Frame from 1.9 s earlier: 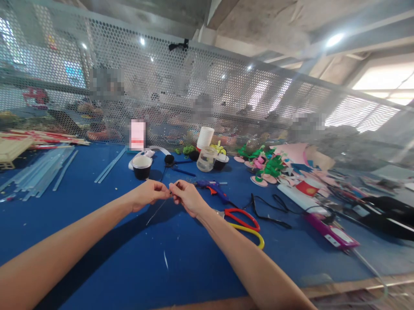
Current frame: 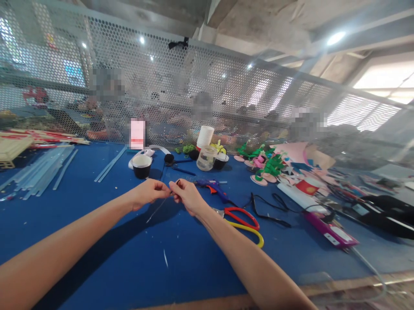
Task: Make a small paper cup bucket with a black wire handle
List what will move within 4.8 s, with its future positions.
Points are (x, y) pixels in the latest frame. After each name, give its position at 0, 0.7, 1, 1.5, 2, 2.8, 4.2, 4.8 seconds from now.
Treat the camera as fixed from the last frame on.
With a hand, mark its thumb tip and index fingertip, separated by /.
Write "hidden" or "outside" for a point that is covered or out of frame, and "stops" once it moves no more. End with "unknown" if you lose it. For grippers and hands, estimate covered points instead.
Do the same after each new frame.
right hand: (168, 182)/(174, 190) (168, 183)/(173, 191) (165, 184)/(173, 192) (165, 183)/(173, 190) (165, 183)/(175, 191) (175, 176)/(177, 182) (169, 182)/(174, 188) (168, 181)/(171, 187)

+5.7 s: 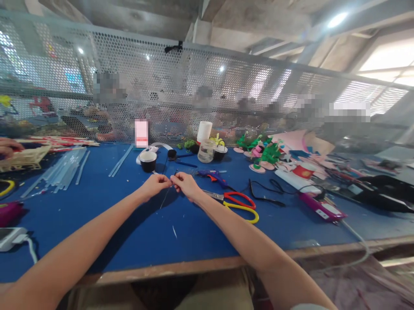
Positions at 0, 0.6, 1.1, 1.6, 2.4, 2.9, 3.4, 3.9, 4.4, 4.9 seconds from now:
thin wire partly wrapped in black tape: (167, 193) (168, 191) (173, 209) (174, 221) (172, 223) (172, 219) (170, 221) (167, 220) stops
left hand: (174, 183)/(169, 187) (176, 183)/(167, 184) (181, 200)/(171, 200) (183, 213)/(174, 211) (176, 216)/(173, 214) stops
right hand: (169, 175)/(174, 181) (167, 175)/(171, 179) (169, 188)/(175, 192) (172, 197)/(178, 201) (171, 201)/(177, 206) (173, 199)/(178, 204) (171, 202)/(174, 203) (171, 199)/(177, 203) (169, 204)/(173, 204) (169, 203)/(178, 205)

